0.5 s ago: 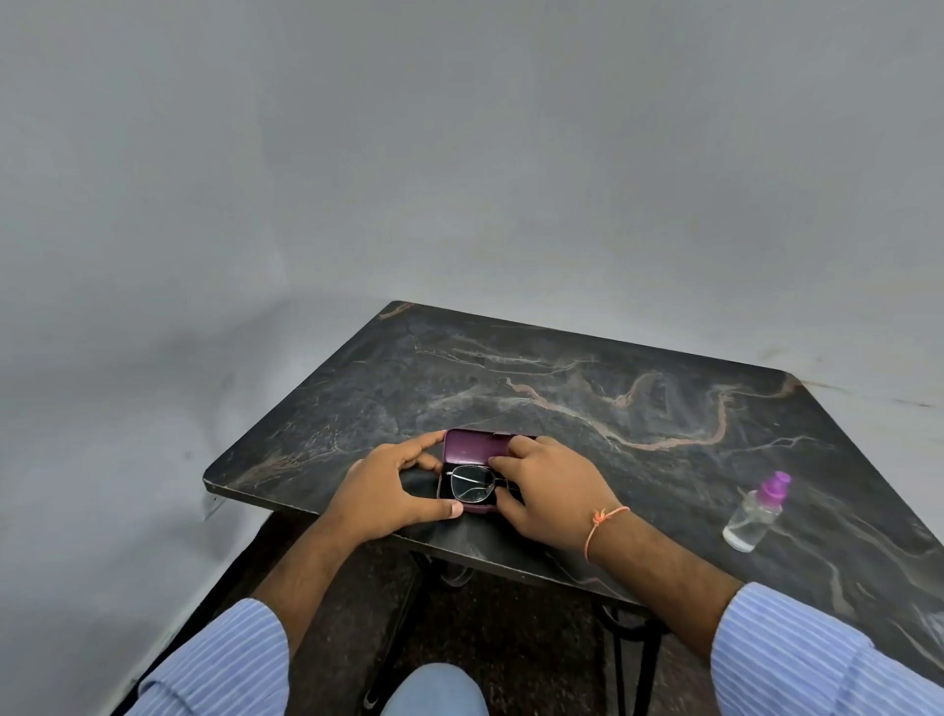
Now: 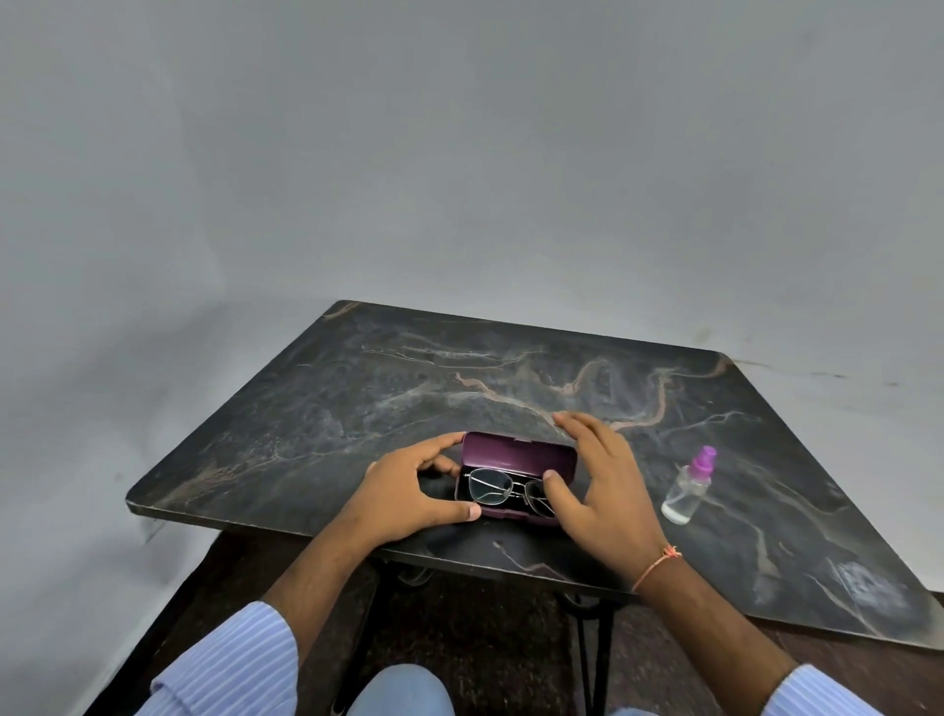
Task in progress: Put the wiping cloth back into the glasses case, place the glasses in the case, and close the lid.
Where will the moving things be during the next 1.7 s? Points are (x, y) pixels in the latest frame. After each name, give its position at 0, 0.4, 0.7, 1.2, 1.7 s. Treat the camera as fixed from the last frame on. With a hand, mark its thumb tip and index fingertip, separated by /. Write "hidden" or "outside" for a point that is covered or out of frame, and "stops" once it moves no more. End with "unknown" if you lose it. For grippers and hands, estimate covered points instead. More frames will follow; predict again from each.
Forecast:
purple glasses case: (515, 477) (535, 487) (533, 493) stops
metal-framed glasses: (515, 492) (535, 492) hidden hidden hidden
left hand: (480, 514)/(470, 432) (499, 512)/(483, 453) (497, 509)/(485, 470) (493, 491)/(485, 472) (491, 496)/(485, 470)
right hand: (551, 472)/(556, 414) (554, 521)/(566, 447) (553, 524)/(546, 478) (562, 513)/(560, 474) (558, 519)/(562, 468)

